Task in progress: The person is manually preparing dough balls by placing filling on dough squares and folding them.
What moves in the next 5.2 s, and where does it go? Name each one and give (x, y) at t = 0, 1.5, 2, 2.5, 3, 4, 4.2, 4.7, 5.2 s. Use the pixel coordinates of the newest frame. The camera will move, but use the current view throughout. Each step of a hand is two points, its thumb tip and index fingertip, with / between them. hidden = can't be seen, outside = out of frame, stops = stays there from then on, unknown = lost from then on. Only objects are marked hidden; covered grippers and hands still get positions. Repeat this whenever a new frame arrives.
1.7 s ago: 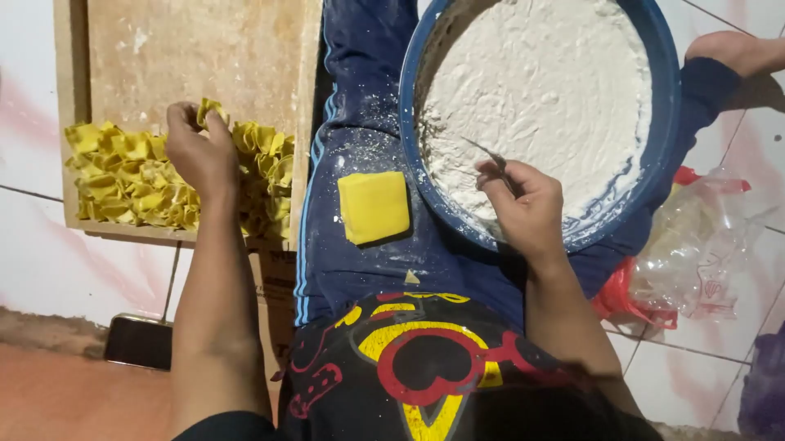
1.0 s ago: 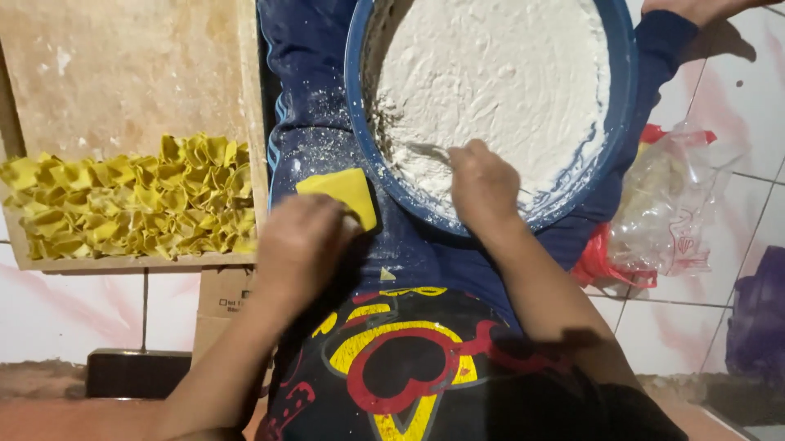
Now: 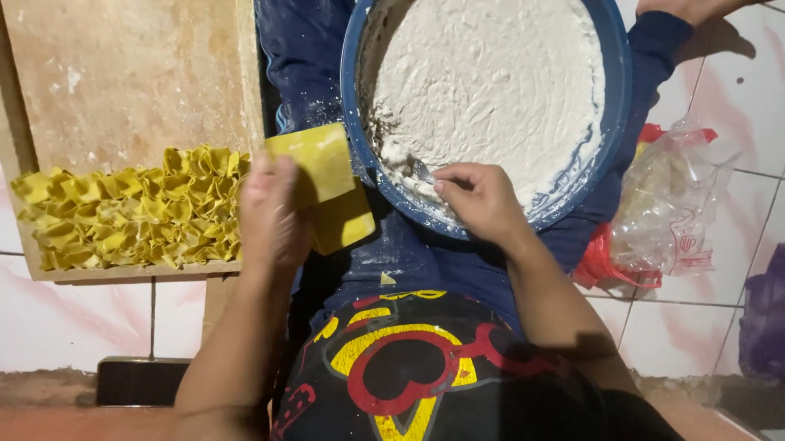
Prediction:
metal fork: (423, 173) (405, 184) (391, 203) (436, 157) (407, 177) (455, 156) (463, 179) (435, 186) (427, 170)
yellow dough wrapper: (310, 164) (369, 187) (382, 186) (400, 192) (409, 191) (155, 159) (148, 161) stops
yellow dough wrapper: (343, 223) (343, 223) (343, 223) (343, 223) (343, 223) (343, 223) (343, 223) (335, 204) (328, 183)
left hand: (284, 159)/(289, 155) (349, 165)/(384, 162) (383, 204)/(385, 190) (394, 200)/(393, 178) (402, 204)/(403, 186) (158, 166)/(148, 165) (202, 169)/(191, 156) (355, 228)/(353, 229) (298, 185)/(307, 199)
right hand: (440, 190)/(430, 181) (406, 180)/(402, 177) (419, 193)/(394, 192) (426, 185)/(421, 189) (409, 190)/(412, 182) (460, 178)/(458, 169) (478, 189)/(476, 185) (451, 191)/(442, 196) (447, 191)/(437, 181)

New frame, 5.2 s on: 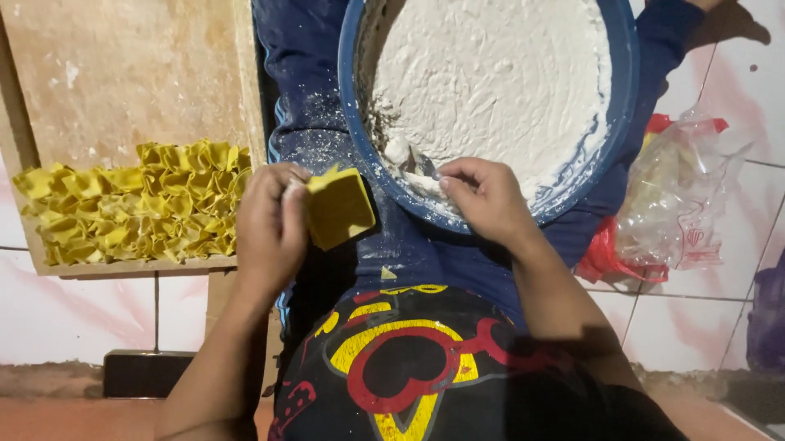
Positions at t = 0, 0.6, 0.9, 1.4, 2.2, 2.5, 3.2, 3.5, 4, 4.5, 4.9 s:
metal fork: (424, 165) (370, 181) (390, 192) (399, 189) (425, 160) (408, 155) (419, 149) (430, 157) (453, 165) (424, 176) (420, 159)
yellow dough wrapper: (324, 181) (331, 172) (352, 177) (358, 193) (386, 197) (391, 182) (206, 165) (121, 152) (127, 168) stops
yellow dough wrapper: (340, 213) (340, 213) (340, 213) (340, 213) (340, 213) (340, 213) (340, 213) (340, 213) (340, 213) (329, 205) (288, 184)
left hand: (294, 184)/(303, 198) (284, 168)/(306, 157) (299, 150)/(344, 150) (329, 162)/(374, 162) (374, 200)/(375, 184) (384, 200)/(384, 172) (223, 163)/(218, 161) (122, 154)/(121, 157) (191, 166)/(192, 167) (360, 228)/(354, 230) (269, 172)/(287, 174)
right hand: (446, 187)/(435, 177) (405, 192)/(398, 183) (387, 196)/(387, 173) (389, 182)/(388, 178) (414, 181)/(411, 180) (382, 206)/(397, 180) (421, 175)/(415, 157) (441, 180)/(433, 167) (475, 176)/(468, 170) (436, 183)/(429, 183) (439, 182)/(434, 168)

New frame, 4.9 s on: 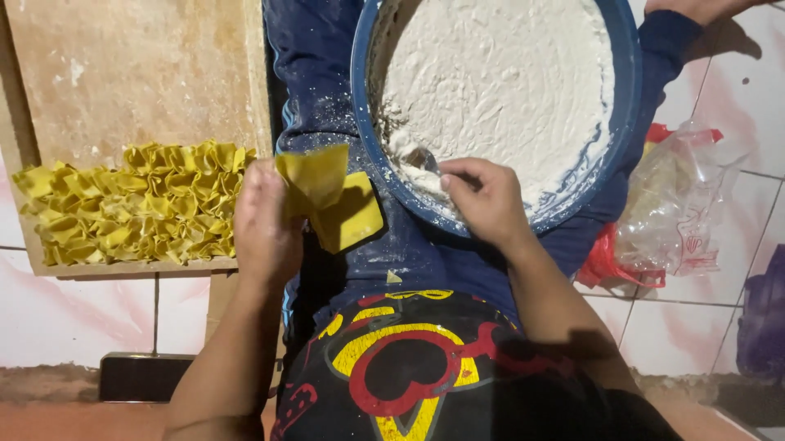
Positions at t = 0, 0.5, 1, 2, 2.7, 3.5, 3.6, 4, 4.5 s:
metal fork: (427, 162) (388, 174) (396, 199) (428, 158) (405, 165) (449, 157) (451, 158) (463, 158) (432, 167)
yellow dough wrapper: (313, 178) (354, 171) (391, 176) (403, 191) (412, 183) (117, 140) (122, 139) (125, 153) (116, 151)
left hand: (280, 168)/(298, 171) (306, 163)/(335, 157) (346, 163)/(376, 168) (385, 192)/(386, 179) (400, 198)/(399, 175) (113, 137)/(100, 140) (121, 138)/(105, 142) (131, 165)/(122, 167) (254, 150)/(304, 113)
right hand: (445, 184)/(441, 171) (431, 186)/(421, 179) (405, 181)/(406, 179) (433, 182)/(426, 166) (411, 185)/(405, 177) (445, 177)/(440, 185) (446, 178)/(443, 186) (455, 177)/(452, 183) (444, 186)/(438, 185)

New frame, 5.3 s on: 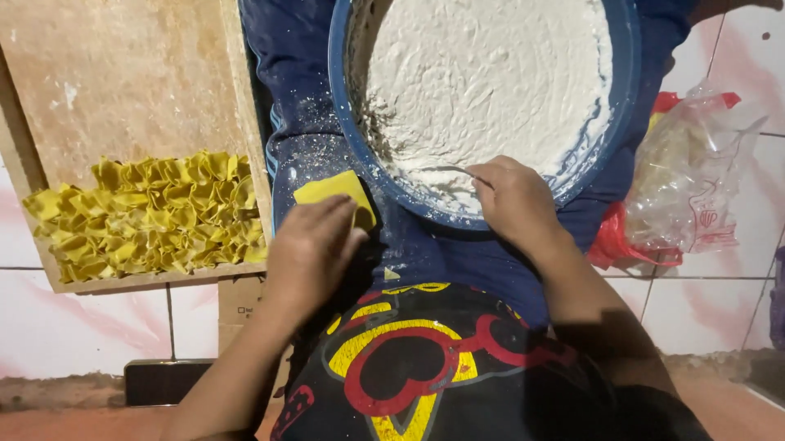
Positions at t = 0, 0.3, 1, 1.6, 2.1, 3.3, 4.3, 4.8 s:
metal fork: (459, 170) (461, 170) (449, 186) (397, 180) (396, 197) (405, 198) (418, 165) (438, 138)
yellow dough wrapper: (335, 196) (337, 202) (307, 178) (369, 162) (388, 165) (403, 176) (418, 182) (145, 169)
left hand: (363, 234)/(358, 204) (362, 223)/(359, 224) (281, 167)/(282, 153) (319, 159)/(346, 152) (348, 143)/(388, 152) (404, 188)/(405, 166) (412, 193)/(412, 174) (158, 153)/(143, 169)
right hand: (479, 179)/(471, 172) (483, 181)/(479, 179) (473, 194)/(462, 192) (428, 193)/(419, 184) (420, 180)/(405, 177) (422, 181)/(412, 180) (420, 180)/(417, 178) (439, 167)/(434, 144)

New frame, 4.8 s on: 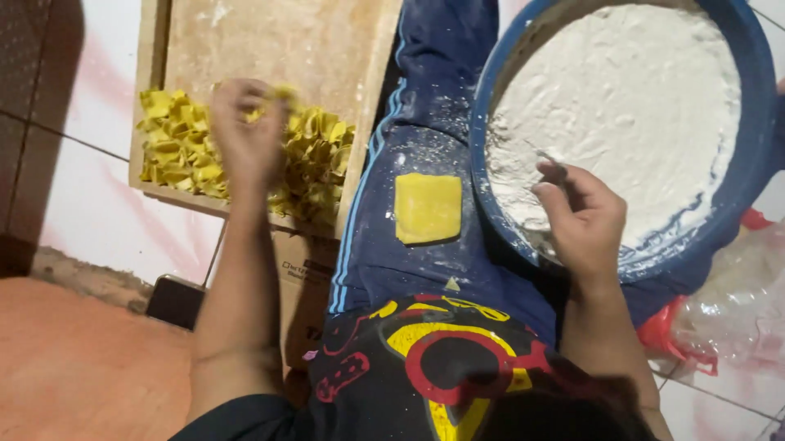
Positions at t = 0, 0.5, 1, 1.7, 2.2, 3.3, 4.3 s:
metal fork: (552, 163) (547, 169) (536, 168) (555, 169) (546, 211) (524, 211) (520, 188)
yellow dough wrapper: (275, 100) (204, 88) (218, 87) (218, 87) hidden hidden hidden
yellow dough wrapper: (428, 208) (428, 208) (428, 208) (428, 208) (429, 185) (419, 170) (503, 168)
yellow dough wrapper: hidden hidden hidden hidden hidden (437, 138) (454, 143)
left hand: (288, 90)/(269, 100) (201, 95)/(198, 97) (275, 88)/(269, 42) (478, 222)/(491, 158) (435, 216)/(431, 221) (394, 153)/(387, 161) (455, 139)/(480, 145)
right hand: (542, 191)/(545, 168) (547, 197)/(546, 180) (549, 199)/(550, 175) (570, 196)/(565, 176) (569, 222)/(563, 227) (546, 230)/(533, 221) (547, 221)/(543, 209)

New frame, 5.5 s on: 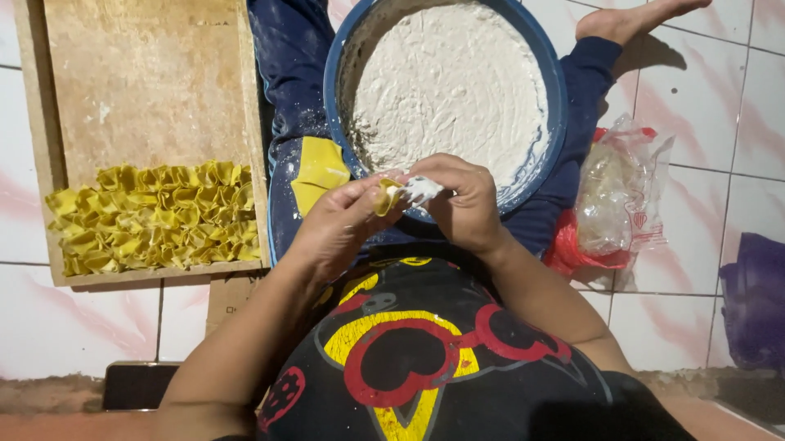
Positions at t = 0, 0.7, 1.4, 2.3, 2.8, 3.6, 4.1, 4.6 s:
metal fork: (420, 190) (440, 159) (384, 169) (419, 156) (422, 173) (382, 168) (380, 175) (366, 174)
yellow dough wrapper: (388, 196) (403, 190) (367, 177) (225, 143) stops
yellow dough wrapper: (323, 163) (323, 163) (323, 163) (323, 163) (315, 160) (316, 164) (332, 164) (359, 189)
left hand: (382, 189)/(395, 178) (390, 184)/(392, 175) (368, 194)/(373, 175) (241, 153)/(227, 140) (324, 174)/(325, 168) (293, 141)/(306, 141) (292, 140)/(310, 139) (357, 173)/(373, 169)
right hand: (401, 190)/(402, 187) (426, 182)/(424, 184) (379, 185)/(374, 179) (436, 173)/(430, 165) (445, 179)/(442, 184) (403, 187)/(396, 176) (396, 185)/(390, 166) (359, 189)/(355, 157)

